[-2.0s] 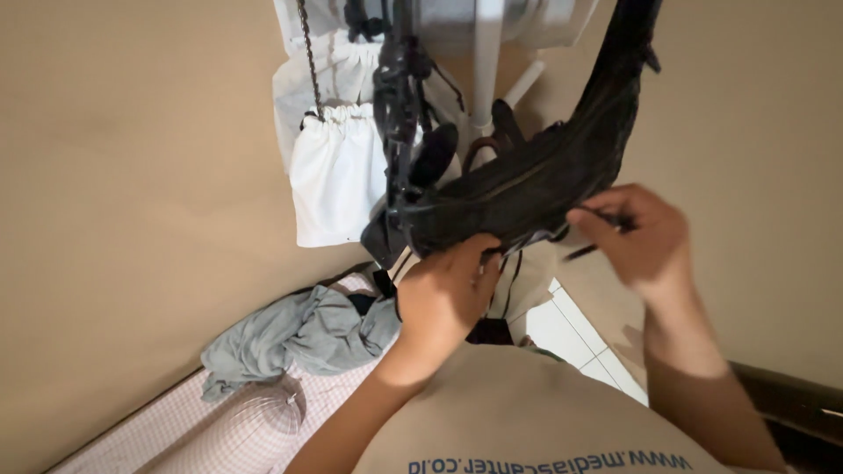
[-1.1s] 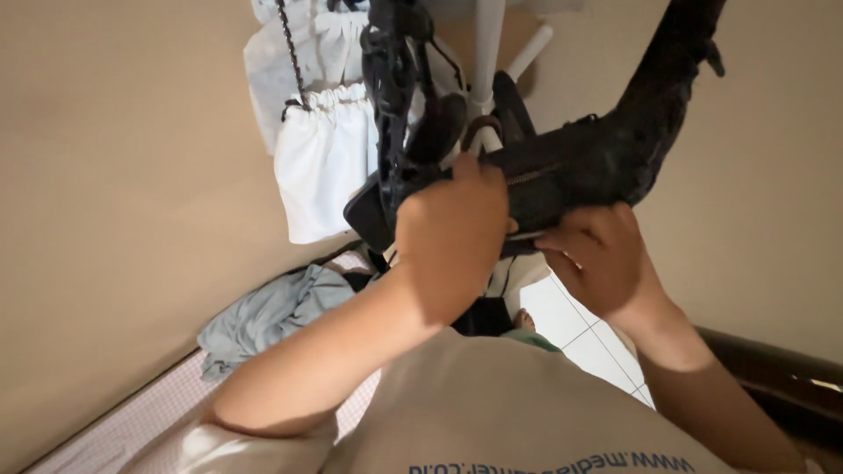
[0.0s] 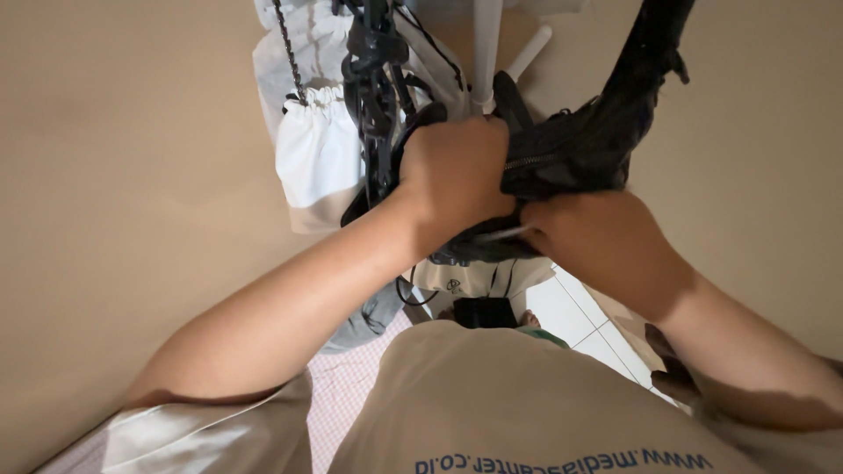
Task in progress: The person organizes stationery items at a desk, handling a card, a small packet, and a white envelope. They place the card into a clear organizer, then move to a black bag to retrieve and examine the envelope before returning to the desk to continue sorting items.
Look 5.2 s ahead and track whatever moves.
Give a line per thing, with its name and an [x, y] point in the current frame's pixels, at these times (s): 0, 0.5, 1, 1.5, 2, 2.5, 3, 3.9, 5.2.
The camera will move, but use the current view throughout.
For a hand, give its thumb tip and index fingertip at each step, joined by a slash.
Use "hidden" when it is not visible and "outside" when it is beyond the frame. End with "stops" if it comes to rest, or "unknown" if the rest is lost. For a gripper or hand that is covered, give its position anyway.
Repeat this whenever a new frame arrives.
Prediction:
black leather shoulder bag: [547, 165] [522, 205] [522, 205] [522, 205] [522, 205] [522, 205] [522, 205] [521, 194] [517, 234]
folded white envelope: [504, 234] [646, 147] [534, 224] [499, 275] [532, 243] [505, 277] [546, 244] [634, 246] [643, 255]
cream paper slip: hidden [589, 165] [502, 231] [473, 283] [467, 278] [479, 297] [485, 272] [537, 191] [531, 225]
small clear packet of colorful sticky notes: hidden [507, 207] [490, 335] [477, 368] [469, 359] [478, 375] [461, 361] hidden hidden
left hand: [515, 184]/[476, 170] [559, 166]/[540, 97] [530, 283]/[535, 267] [518, 316]/[506, 264] [499, 303]/[494, 272] [511, 318]/[506, 275] [475, 289]/[479, 282] [515, 267]/[507, 239] [490, 263]/[506, 248]
right hand: [537, 231]/[536, 224] [656, 175]/[648, 181] [566, 232]/[565, 198] [529, 313]/[514, 264] [597, 244]/[564, 246] [519, 293]/[523, 246] [557, 255]/[556, 234] [581, 194]/[595, 200] [579, 213]/[616, 231]

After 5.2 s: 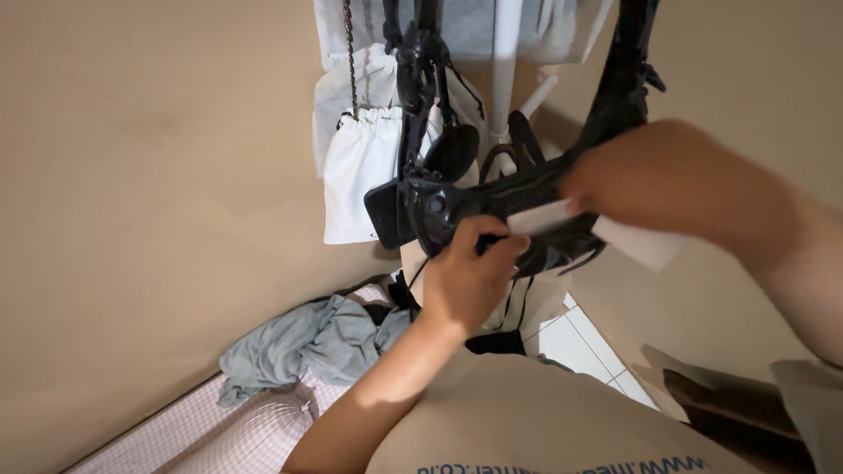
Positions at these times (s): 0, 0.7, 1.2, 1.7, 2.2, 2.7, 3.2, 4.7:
black leather shoulder bag: [527, 204] [523, 200] [545, 227] [539, 227] [517, 227] [515, 230] [535, 222] [534, 199]
folded white envelope: [639, 241] [629, 273] [600, 270] [592, 276] [562, 298] [553, 291] [588, 271] [513, 305]
left hand: [504, 259]/[519, 243] [506, 244]/[516, 243] [622, 162]/[592, 121] [545, 212]/[530, 144] [548, 203]/[528, 162] [548, 203]/[544, 144] [577, 179]/[552, 132] [592, 148]/[570, 115]
right hand: [582, 207]/[614, 219] [563, 231]/[545, 225] [595, 213]/[607, 217] [585, 219]/[612, 187] [527, 256]/[537, 224] [526, 248]/[528, 232] [606, 210]/[617, 198] [505, 256]/[511, 263]

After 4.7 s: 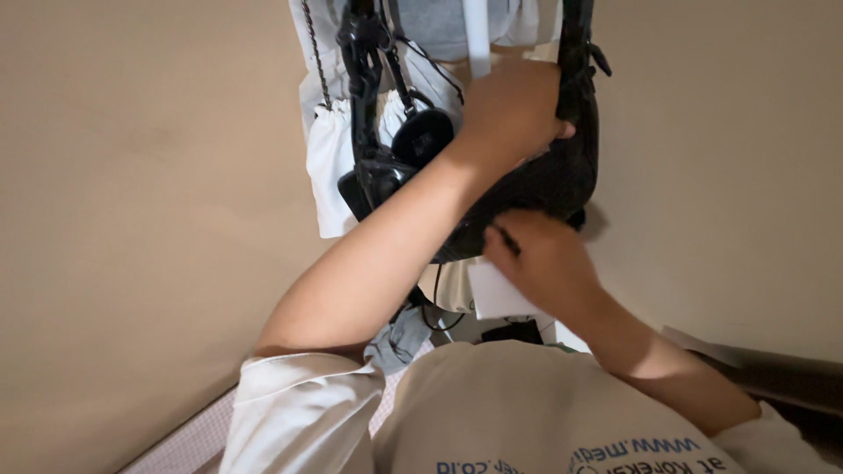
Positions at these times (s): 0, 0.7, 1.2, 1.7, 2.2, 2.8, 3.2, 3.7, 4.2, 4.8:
black leather shoulder bag: [514, 184] [484, 196] stops
folded white envelope: [501, 290] [580, 262] [489, 280] [500, 276] [507, 264] [509, 259] [508, 261] [507, 269] stops
small clear packet of colorful sticky notes: hidden hidden [479, 347] [477, 347] [480, 364] [483, 359] [482, 358] [485, 359] [477, 359] [473, 355]
left hand: [571, 130]/[546, 99] [569, 334]/[554, 232] [509, 298]/[497, 255] [501, 285]/[502, 261] [486, 307]/[497, 275] [497, 301]/[508, 271] [494, 296]/[485, 264] [507, 297]/[504, 271] [490, 302]/[495, 279] [490, 294]/[506, 283]
right hand: [489, 243]/[497, 249] [585, 186]/[564, 211] [520, 335]/[510, 260] [537, 293]/[525, 272] [559, 269]/[545, 265] [521, 284]/[529, 262] [516, 302]/[517, 270] [518, 291]/[516, 285] [543, 270]/[541, 278] [528, 277]/[540, 256]

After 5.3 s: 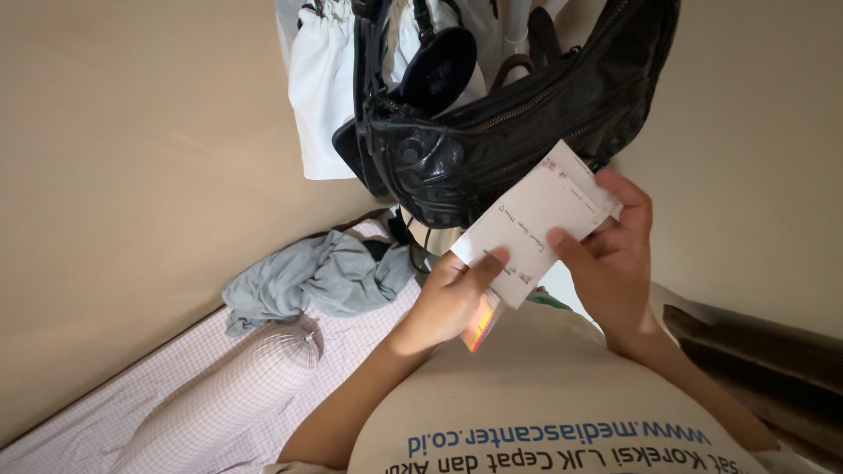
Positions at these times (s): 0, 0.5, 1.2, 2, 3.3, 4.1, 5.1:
folded white envelope: [536, 224] [521, 251] [537, 244] [537, 251] [548, 257] [555, 249] [555, 250]
small clear packet of colorful sticky notes: [481, 321] [483, 318] [483, 318] [488, 312] [520, 330] [513, 325] [503, 317]
left hand: [511, 251]/[527, 242] [488, 261]/[501, 227] [489, 250]/[513, 238] [509, 255]/[514, 246] [534, 288]/[516, 280] [534, 272]/[517, 238] [525, 263]/[518, 253]
right hand: [557, 236]/[605, 180] [549, 244]/[528, 233] [555, 249]/[556, 224] [541, 245]/[536, 236] [559, 287]/[566, 272] [564, 269]/[592, 268] [564, 258]/[588, 270]

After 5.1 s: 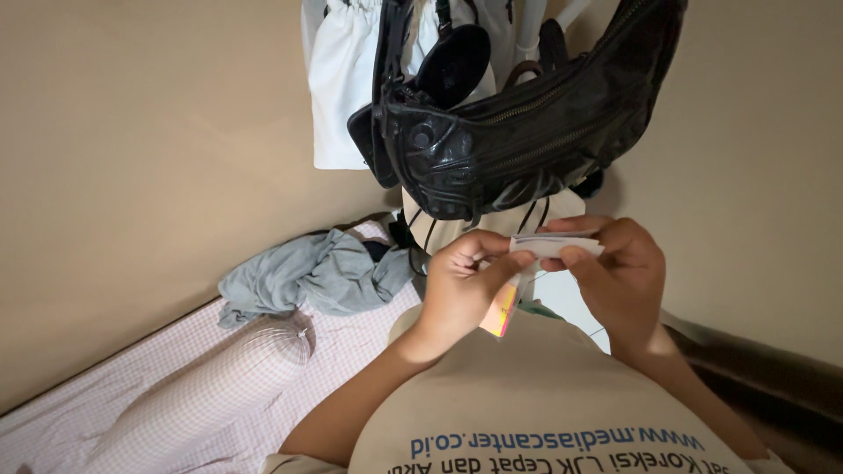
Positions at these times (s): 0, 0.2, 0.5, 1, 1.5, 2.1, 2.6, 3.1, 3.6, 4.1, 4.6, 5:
folded white envelope: [555, 245] [554, 239] [548, 233] [545, 235] [540, 237] [550, 242] [644, 297] outside outside outside outside outside
small clear packet of colorful sticky notes: [501, 308] [501, 301] [496, 296] [497, 303] [498, 292] [506, 304] [594, 352] outside outside outside outside outside
left hand: [525, 256]/[518, 247] [523, 249]/[517, 242] [523, 244]/[515, 234] [517, 255]/[516, 249] [514, 230]/[517, 239] [527, 262]/[514, 273] [644, 306]/[630, 312] outside outside outside outside outside
right hand: [563, 253]/[585, 266] [562, 245]/[589, 249] [551, 237]/[558, 237] [542, 237]/[541, 251] [544, 226]/[542, 246] [540, 257]/[552, 259] [643, 309]/[647, 317] outside outside outside outside outside

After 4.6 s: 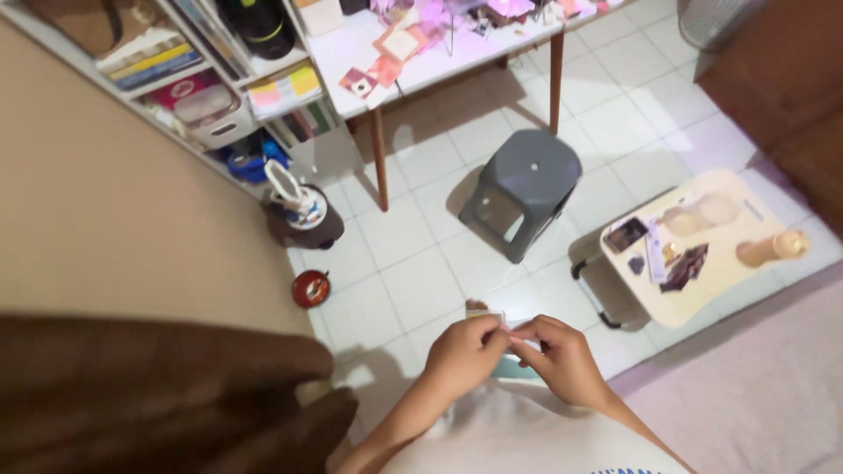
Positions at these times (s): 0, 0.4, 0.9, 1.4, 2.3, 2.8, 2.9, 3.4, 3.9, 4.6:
folded white envelope: [524, 340] [485, 135] outside outside [508, 36] [512, 36] [512, 36] [519, 41] stops
small clear packet of colorful sticky notes: [485, 317] [445, 123] outside outside [504, 39] [499, 47] [499, 47] [504, 47] [507, 47] [512, 47]
left hand: [500, 335]/[493, 353] [469, 138]/[466, 149] outside outside [513, 39]/[498, 27] [507, 45]/[493, 33] [508, 46]/[494, 34] [513, 48]/[496, 32] [511, 50]/[500, 32] [515, 48]/[505, 34]
right hand: [512, 343]/[509, 342] [474, 146]/[472, 144] outside outside [509, 48]/[509, 51] [518, 47]/[516, 28] [518, 47]/[517, 31] [528, 53]/[527, 37] [529, 47]/[529, 34] [525, 54]/[523, 47]

